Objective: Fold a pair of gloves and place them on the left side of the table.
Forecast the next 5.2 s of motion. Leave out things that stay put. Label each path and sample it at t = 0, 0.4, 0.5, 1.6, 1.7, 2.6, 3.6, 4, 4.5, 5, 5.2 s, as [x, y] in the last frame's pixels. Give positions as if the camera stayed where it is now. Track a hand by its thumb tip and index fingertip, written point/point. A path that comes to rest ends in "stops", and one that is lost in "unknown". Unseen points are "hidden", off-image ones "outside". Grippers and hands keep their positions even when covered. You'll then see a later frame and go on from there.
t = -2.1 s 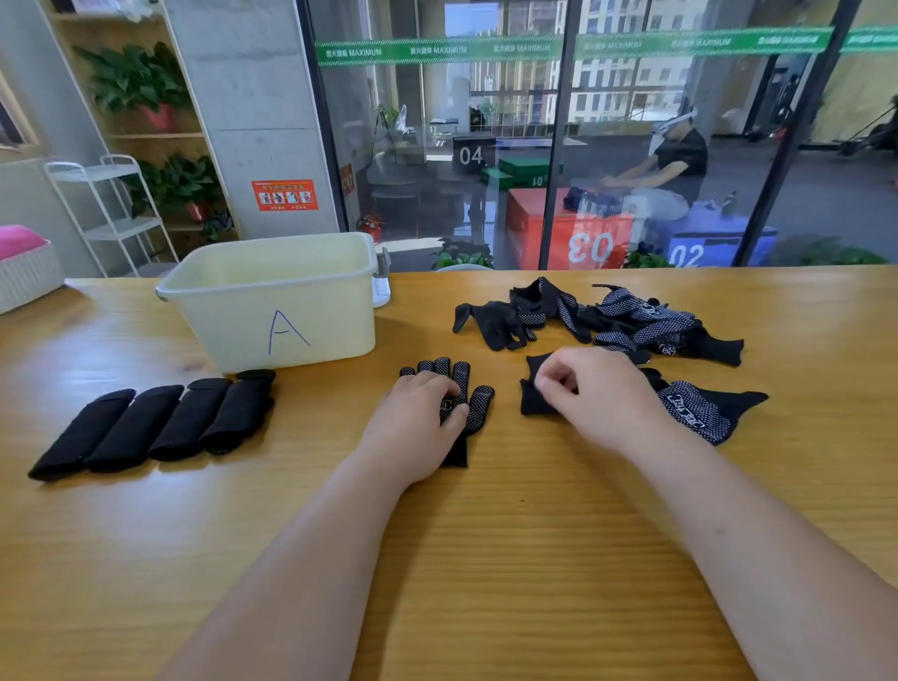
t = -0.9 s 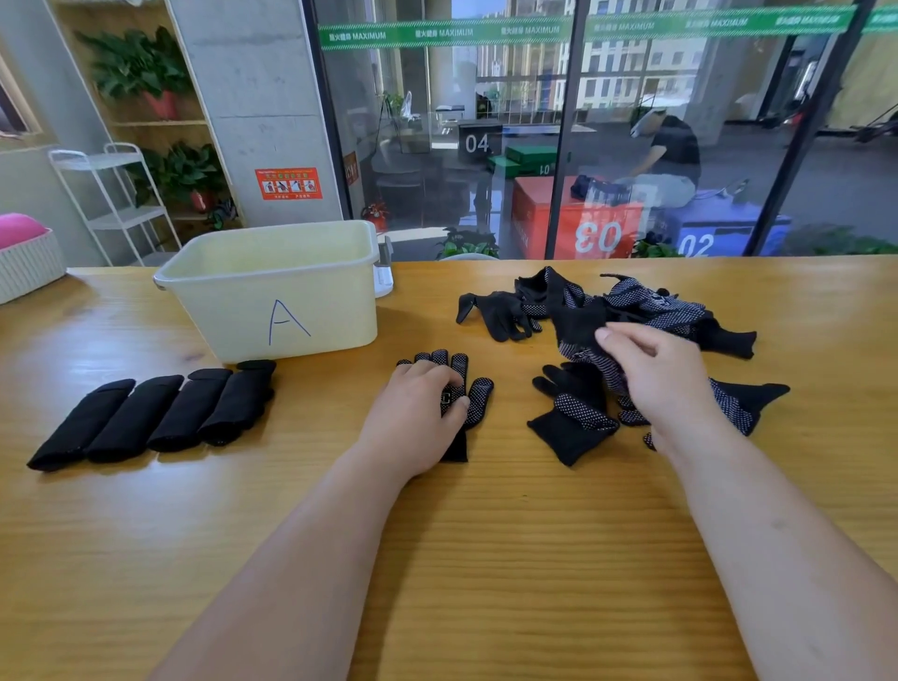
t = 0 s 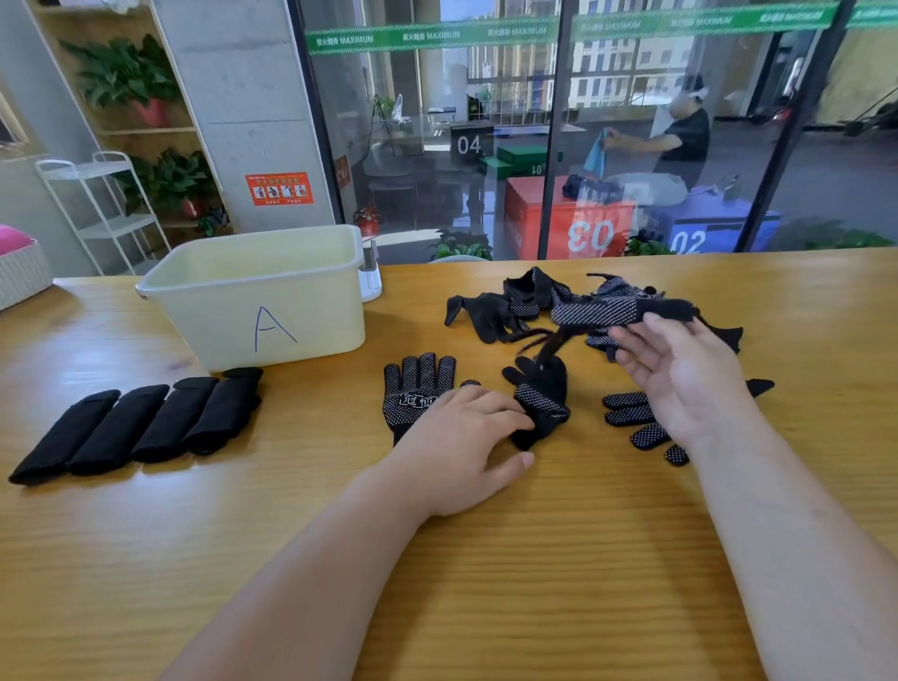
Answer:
black glove with white grip dots: [418, 400] [418, 400] [418, 400] [418, 400] [418, 400] [418, 400] [365, 425] [382, 421] [384, 428] stops
black glove with white grip dots: [606, 313] [601, 293] [567, 311] [501, 388] [490, 375] [497, 399] [448, 455] [467, 435] [458, 452] stops
black glove with white grip dots: [539, 397] [547, 388] [611, 393] stops
left hand: [530, 451]/[533, 417] [558, 452]/[562, 407] [526, 423]/[530, 408] [453, 403]/[448, 369] [456, 403]/[445, 369] [452, 405]/[440, 370] [446, 450]/[443, 407] [445, 432]/[426, 386] [434, 429]/[404, 383] [423, 435]/[415, 398] [419, 480]/[400, 460]
right hand: [644, 319]/[649, 318] [616, 316]/[616, 296] [582, 335]/[575, 317] [523, 355]/[521, 347] [518, 326]/[516, 320] [512, 405]/[513, 377] [483, 436]/[474, 427] [456, 436]/[480, 384] [471, 423]/[491, 377] [480, 419]/[472, 388] [489, 443]/[477, 444]

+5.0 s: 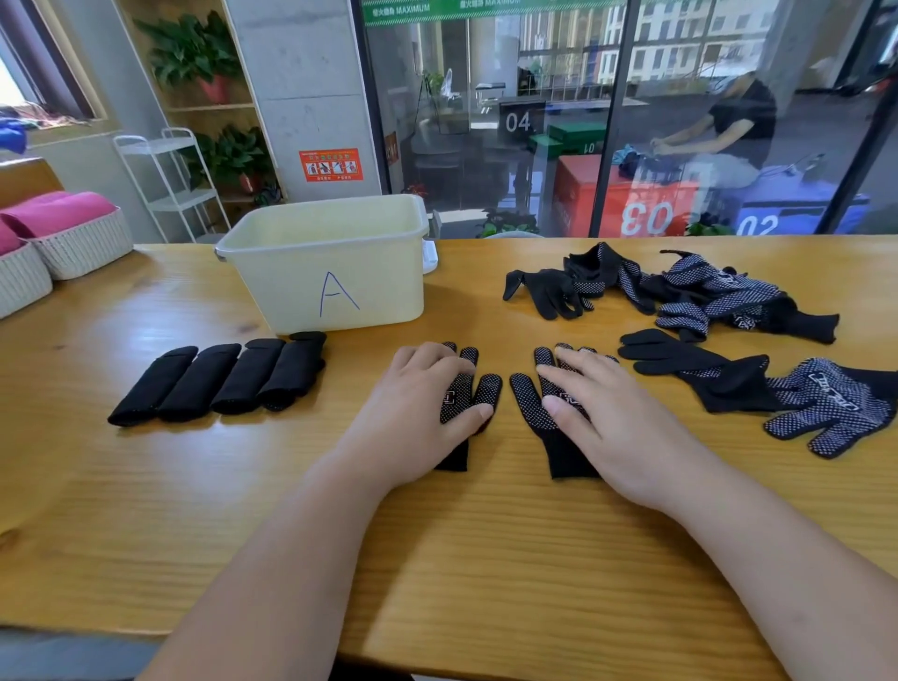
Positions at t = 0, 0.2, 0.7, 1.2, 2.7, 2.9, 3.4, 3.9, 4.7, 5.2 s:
black glove with white grip dots: [456, 400] [449, 397] [455, 369] [551, 378] [549, 371] [548, 371] [546, 380] [546, 386] [544, 396] [531, 398]
black glove with white grip dots: [561, 407] [561, 407] [561, 407] [561, 407] [561, 407] [561, 407] [561, 407] [561, 407] [547, 410] [529, 404]
left hand: [490, 405]/[480, 369] [485, 449]/[465, 428] [460, 379]/[462, 377] [507, 370]/[512, 367] [537, 436]/[517, 384] [536, 437]/[508, 369] [540, 443]/[492, 338] [541, 444]/[491, 337] [529, 418]/[509, 378] [490, 386]/[479, 346]
right hand: [550, 392]/[539, 362] [559, 417]/[544, 418] [560, 396]/[544, 385] [578, 355]/[570, 347] [569, 412]/[551, 397] [570, 393]/[559, 383] [565, 422]/[557, 409] [568, 428]/[553, 416] [552, 394]/[545, 367] [486, 370]/[513, 332]

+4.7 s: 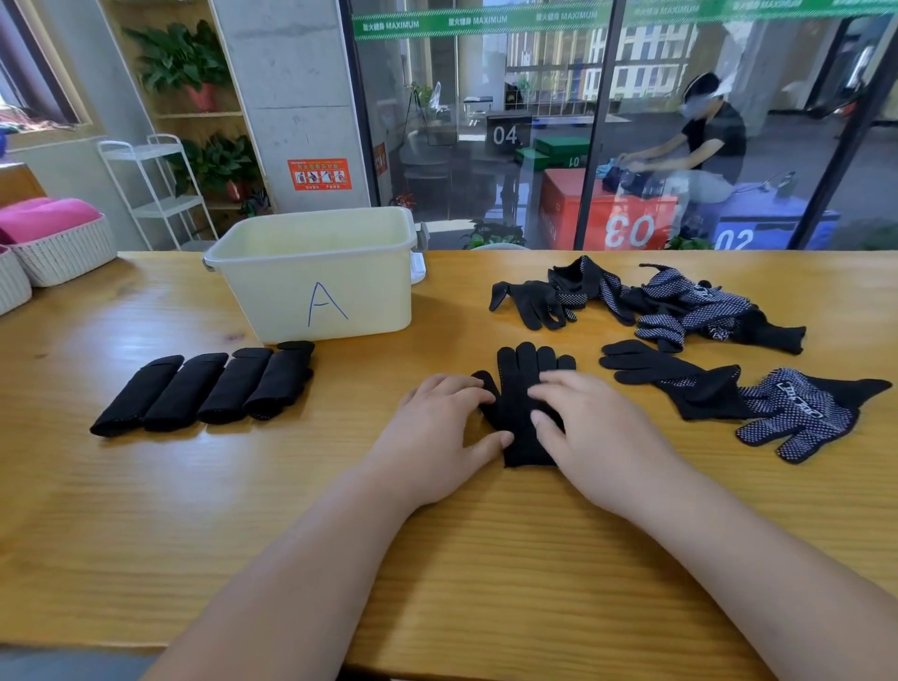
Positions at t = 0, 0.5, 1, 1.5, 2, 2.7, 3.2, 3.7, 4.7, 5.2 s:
black glove with white grip dots: [528, 404] [517, 407] [520, 439] [530, 426] [530, 416] [527, 405] [528, 410] [530, 410] [527, 416] [524, 415]
black glove with white grip dots: [528, 418] [516, 417] [520, 446] [530, 434] [530, 424] [528, 412] [529, 416] stops
left hand: [513, 426]/[495, 387] [476, 395]/[465, 356] [484, 408]/[487, 374] [498, 422]/[497, 384] [515, 453]/[514, 442] [510, 447]/[510, 435] [509, 426]/[490, 442] [510, 427]/[513, 429] [502, 421]/[502, 418] [506, 441]/[504, 409]
right hand: [536, 402]/[530, 376] [472, 379]/[499, 343] [498, 397]/[503, 357] [546, 455]/[538, 395] [549, 484]/[548, 464] [552, 449]/[550, 439] [555, 426]/[548, 409] [551, 430]/[543, 426] [554, 428]/[550, 421] [552, 445]/[538, 411]

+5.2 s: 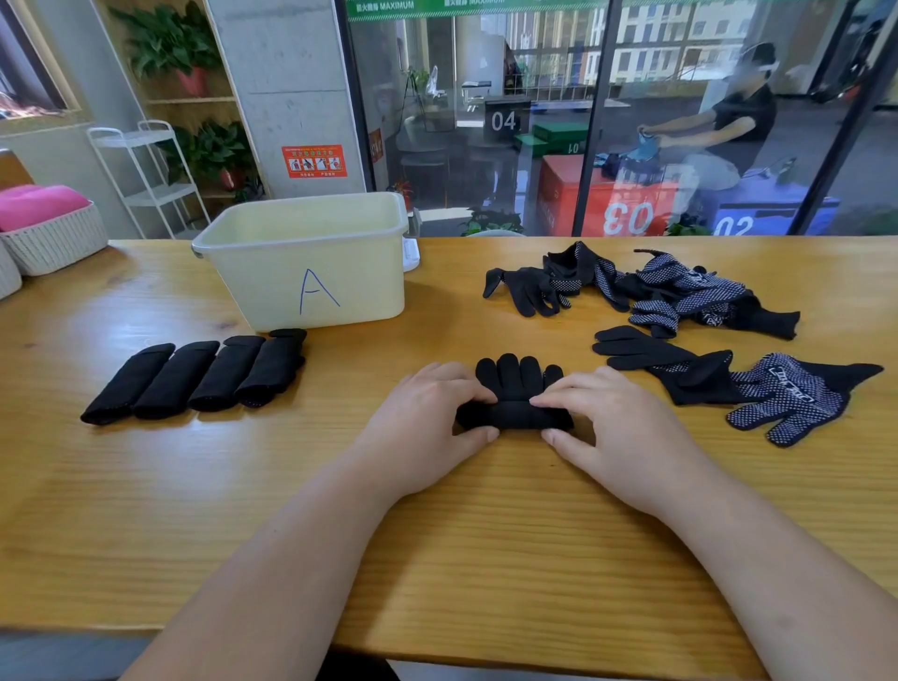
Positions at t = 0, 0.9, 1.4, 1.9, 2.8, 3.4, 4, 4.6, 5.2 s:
black glove with white grip dots: [515, 400] [521, 403] [518, 401] [514, 396] [412, 388] [320, 355] [325, 350] [316, 360] [316, 360]
black glove with white grip dots: [515, 404] [521, 406] [518, 403] [514, 399] [411, 391] [319, 358] [328, 353] [319, 361] [319, 361]
black glove with white grip dots: [671, 365] [671, 365] [671, 365] [671, 365] [671, 365] [671, 365] [671, 365] [671, 365] [611, 354]
left hand: [497, 427]/[496, 395] [495, 383]/[491, 378] [490, 397]/[498, 378] [505, 425]/[513, 365] [370, 377]/[377, 362] [284, 378]/[294, 379] [324, 375]/[325, 353] [505, 361]/[491, 327] [541, 372]/[547, 333]
right hand: [542, 430]/[529, 396] [551, 394]/[542, 381] [543, 401]/[537, 361] [528, 423]/[523, 364] [413, 372]/[415, 354] [340, 358]/[337, 360] [383, 365]/[368, 347] [525, 361]/[524, 336] [576, 361]/[558, 331]

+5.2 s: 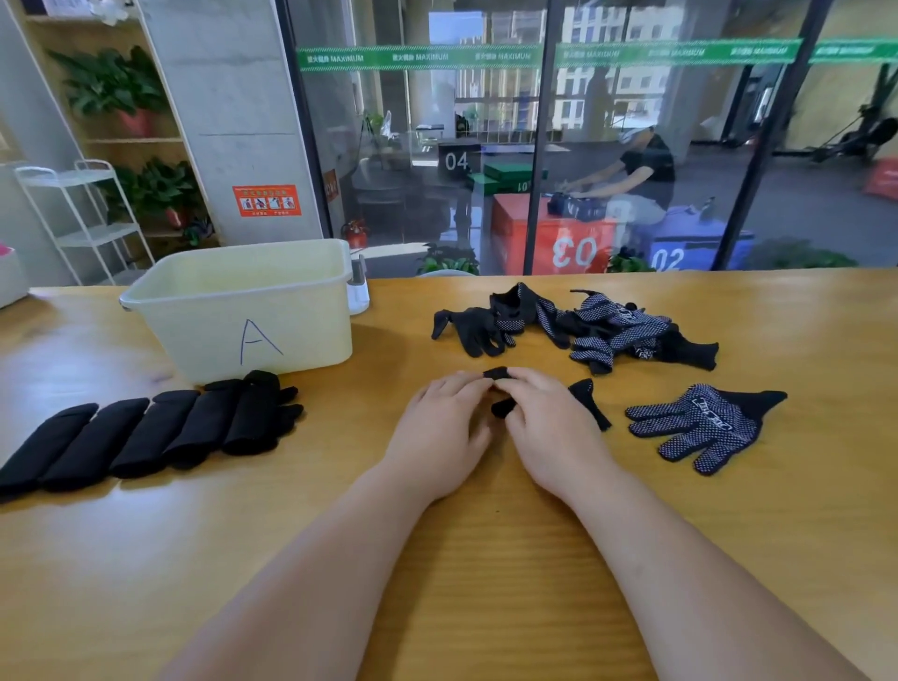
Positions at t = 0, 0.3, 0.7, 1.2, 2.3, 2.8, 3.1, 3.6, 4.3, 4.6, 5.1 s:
black glove with white grip dots: [550, 393] [516, 398] [501, 417] [519, 422] [478, 295] [476, 407] [418, 388] stops
black glove with white dots and logo: [709, 421] [709, 421] [709, 421] [709, 421] [709, 421] [709, 421] [712, 423] [618, 400] [636, 411] stops
black glove with white grip dots: [473, 329] [473, 329] [473, 329] [473, 329] [473, 329] [473, 329] [473, 329] [473, 329] [473, 328] [470, 352] [474, 360]
left hand: [485, 415]/[490, 375] [485, 416]/[486, 374] [471, 408]/[464, 373] [463, 407]/[459, 368] [406, 361]/[408, 346] [480, 418]/[480, 382] [512, 441]/[511, 403] [491, 425]/[486, 409] [435, 393]/[426, 384] [436, 389]/[428, 382] [430, 390]/[429, 390]
right hand: [517, 403]/[500, 373] [527, 411]/[522, 371] [509, 411]/[499, 378] [532, 406]/[548, 384] [514, 236]/[505, 246] [497, 441]/[481, 436] [585, 436]/[609, 411] [562, 425]/[567, 421] [459, 378]/[473, 352] [476, 364]/[476, 369] [485, 369]/[479, 352]

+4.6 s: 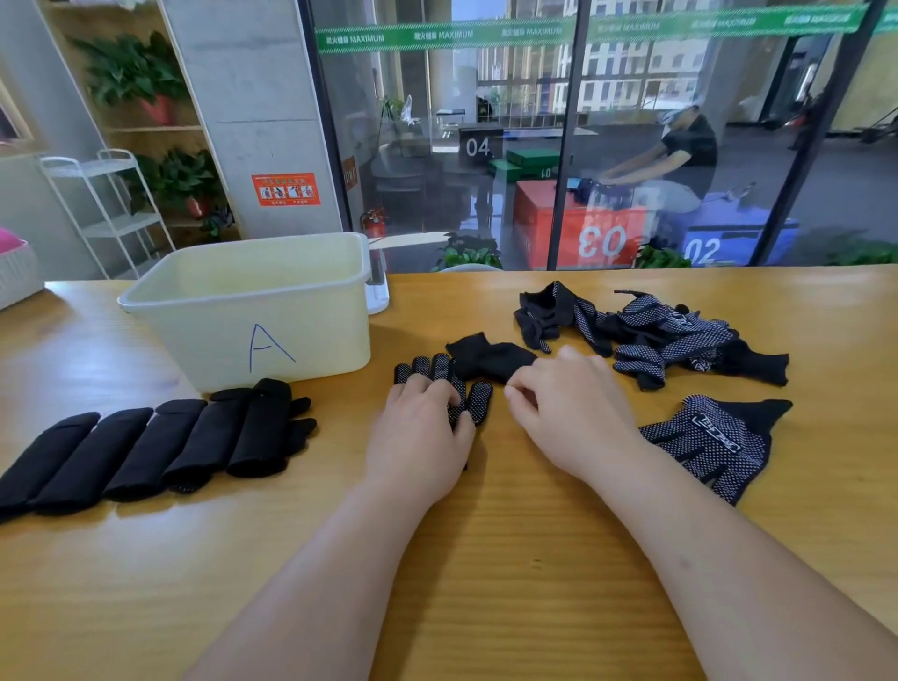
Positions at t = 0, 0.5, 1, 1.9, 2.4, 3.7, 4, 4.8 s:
black glove with white grip dots: [452, 397] [452, 397] [452, 397] [452, 397] [452, 397] [452, 397] [452, 397] [405, 464]
black glove with white grip dots: [502, 361] [506, 371] [531, 407] [554, 300] [556, 413] [536, 452] stops
left hand: [465, 405]/[456, 396] [458, 407]/[457, 406] [452, 405]/[451, 401] [472, 419]/[460, 395] [479, 425]/[457, 384] [450, 473]/[433, 414] [481, 528]/[463, 444] [448, 501]/[440, 482]
right hand: [511, 378]/[510, 382] [522, 384]/[513, 362] [533, 386]/[538, 401] [567, 323]/[572, 306] [521, 438]/[528, 391] [517, 484]/[530, 415] [490, 551]/[508, 449] [527, 494]/[516, 480]

